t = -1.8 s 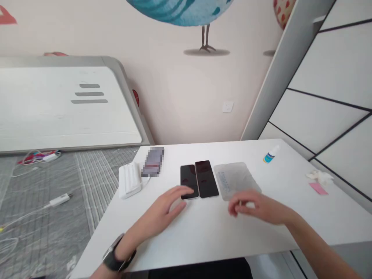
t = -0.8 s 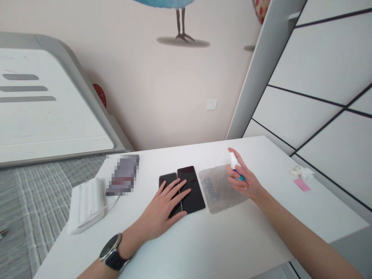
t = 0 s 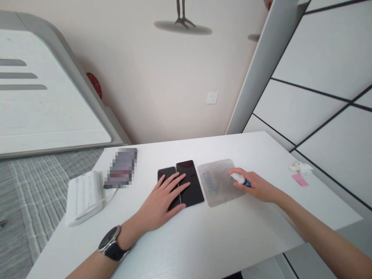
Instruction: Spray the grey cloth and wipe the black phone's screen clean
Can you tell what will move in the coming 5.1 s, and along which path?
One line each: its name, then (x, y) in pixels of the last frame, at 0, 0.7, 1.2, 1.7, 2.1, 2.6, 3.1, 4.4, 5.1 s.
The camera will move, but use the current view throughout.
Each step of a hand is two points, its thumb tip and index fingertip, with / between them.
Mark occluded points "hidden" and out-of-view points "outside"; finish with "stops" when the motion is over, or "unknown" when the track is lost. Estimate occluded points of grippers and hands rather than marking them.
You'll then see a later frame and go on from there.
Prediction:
small blue and white spray bottle: (242, 181) (265, 151) stops
grey cleaning cloth: (221, 182) (221, 182) (221, 182) (229, 164) (207, 191) (203, 191) (211, 180) (209, 196) (205, 187)
black phone: (189, 183) (189, 183) (189, 183) (203, 197) (197, 196) (204, 196) (203, 197) stops
right hand: (233, 183)/(227, 176) (257, 151)/(265, 146) (233, 167)/(236, 162) (244, 168)/(248, 174) (203, 234)/(193, 206) (201, 234)/(195, 194) (203, 218)/(205, 182) (206, 254)/(200, 204) (190, 246)/(195, 192)

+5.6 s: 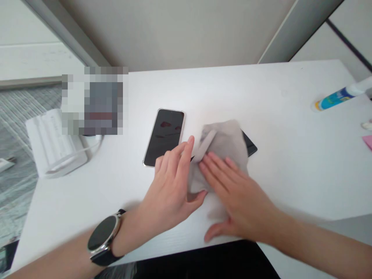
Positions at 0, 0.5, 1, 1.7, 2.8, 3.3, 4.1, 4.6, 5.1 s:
grey cleaning cloth: (221, 157) (217, 160) (210, 154) (224, 137) (222, 143) (213, 163) (210, 161) (218, 155) (226, 137)
black phone: (224, 159) (224, 158) (222, 156) (216, 156) (216, 157) (222, 151) (221, 150) (221, 150) (219, 154)
right hand: (208, 235)/(206, 160) (209, 245)/(202, 170) (206, 235)/(192, 167) (225, 170)/(209, 149) (212, 217)/(204, 151) (211, 230)/(194, 166) (210, 229)/(194, 163) (213, 212)/(200, 153) (213, 190)/(209, 138)

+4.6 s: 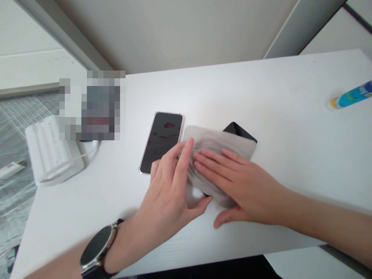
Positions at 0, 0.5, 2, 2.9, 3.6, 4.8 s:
grey cleaning cloth: (220, 161) (229, 142) (215, 168) (215, 165) (231, 145) (220, 162)
left hand: (208, 192)/(193, 140) (207, 192)/(194, 141) (206, 192)/(195, 139) (207, 191)/(194, 138) (209, 192)/(193, 139) (201, 186)/(195, 139)
right hand: (214, 225)/(200, 159) (215, 201)/(210, 143) (214, 240)/(197, 171) (210, 244)/(197, 170) (221, 210)/(208, 153) (210, 231)/(197, 167)

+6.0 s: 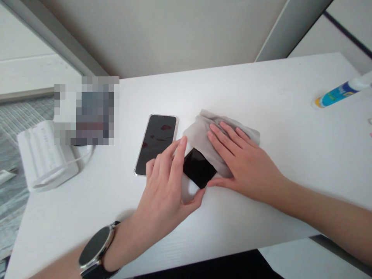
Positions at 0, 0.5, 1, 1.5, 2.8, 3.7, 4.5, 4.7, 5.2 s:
grey cleaning cloth: (221, 141) (221, 139) (226, 135) (222, 143) (224, 139) (210, 159) (216, 151) (215, 149) (228, 132)
right hand: (202, 194)/(203, 139) (218, 184)/(207, 144) (210, 194)/(207, 138) (206, 214)/(203, 144) (209, 205)/(203, 143) (205, 224)/(192, 157) (205, 212)/(196, 151) (206, 194)/(200, 144) (206, 183)/(208, 133)

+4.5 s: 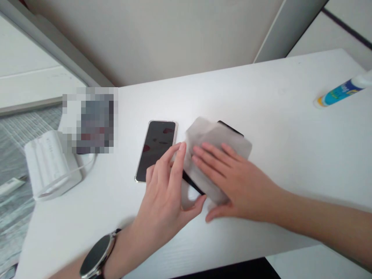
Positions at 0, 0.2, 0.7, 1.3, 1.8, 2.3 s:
grey cleaning cloth: (216, 155) (214, 153) (227, 135) (205, 170) (212, 156) (224, 139)
right hand: (206, 218)/(195, 156) (207, 200)/(200, 148) (207, 188)/(207, 136) (206, 238)/(187, 171) (205, 208)/(196, 155) (206, 196)/(203, 143)

